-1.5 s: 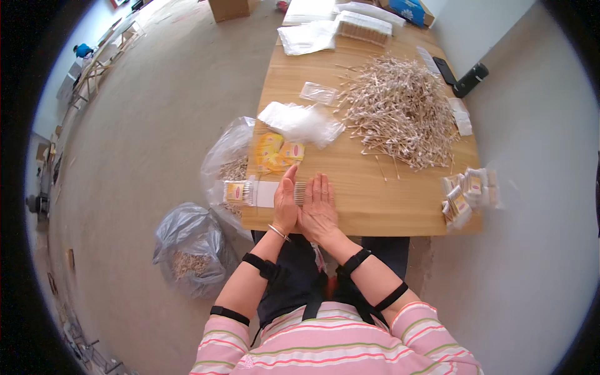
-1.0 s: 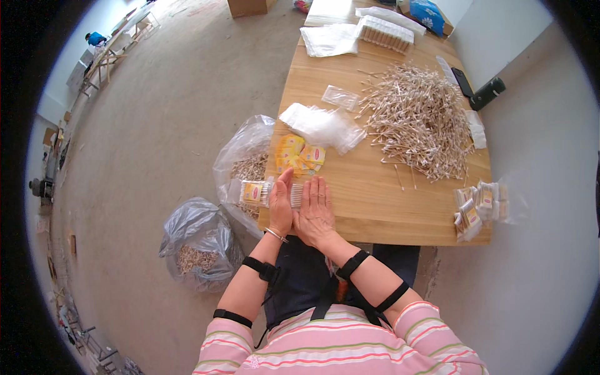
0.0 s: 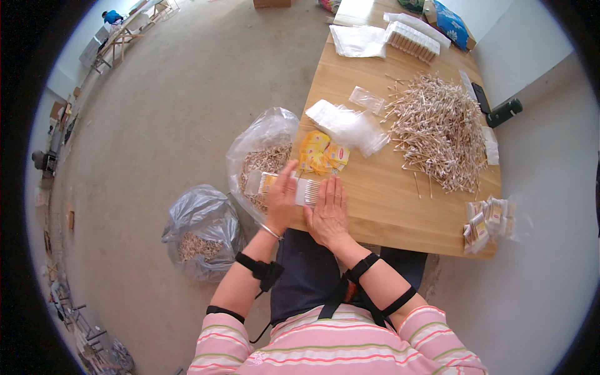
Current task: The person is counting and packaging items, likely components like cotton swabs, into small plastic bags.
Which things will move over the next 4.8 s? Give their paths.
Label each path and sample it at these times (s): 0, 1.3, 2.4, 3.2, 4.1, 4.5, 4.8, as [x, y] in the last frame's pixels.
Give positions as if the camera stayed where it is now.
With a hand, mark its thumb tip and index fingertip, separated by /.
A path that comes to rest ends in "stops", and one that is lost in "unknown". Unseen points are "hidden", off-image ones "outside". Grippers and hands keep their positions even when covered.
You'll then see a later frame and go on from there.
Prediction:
left hand: [291, 178]/[291, 163] [294, 179]/[306, 170] stops
right hand: [306, 208]/[326, 181] [331, 213]/[337, 200] [312, 206]/[326, 178] [306, 208]/[319, 180] [311, 207]/[329, 179] [304, 212]/[321, 183] [302, 211]/[318, 183]

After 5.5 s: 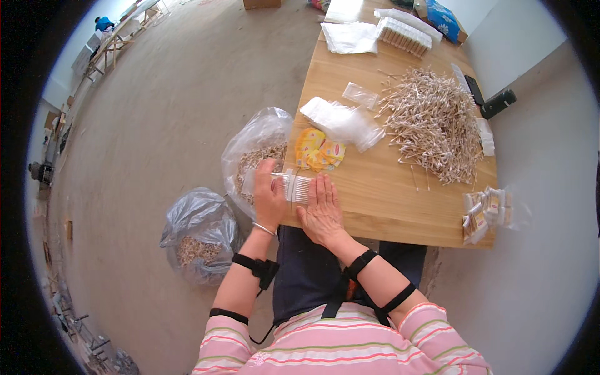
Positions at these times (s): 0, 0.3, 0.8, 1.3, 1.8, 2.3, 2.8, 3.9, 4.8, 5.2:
left hand: [280, 178]/[276, 160] [264, 170]/[263, 163] [261, 169]/[269, 164] [258, 168]/[268, 162] [258, 167]/[271, 161] [265, 188]/[270, 192] [278, 183]/[280, 185] [272, 187]/[276, 192] [263, 176]/[265, 174] [270, 171]/[276, 173]

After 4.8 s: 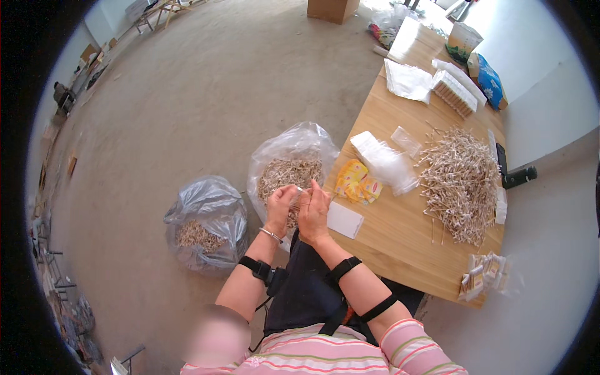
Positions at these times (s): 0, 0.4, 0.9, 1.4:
small clear bag with yellow label: [298, 198] [305, 197] [286, 187] [324, 214]
left hand: [299, 189]/[300, 189] [306, 187]/[310, 190] [287, 177]/[288, 182] [320, 211]/[322, 212]
right hand: [305, 194]/[313, 181] [304, 198]/[314, 181] [284, 192]/[301, 175] [331, 209]/[333, 206]

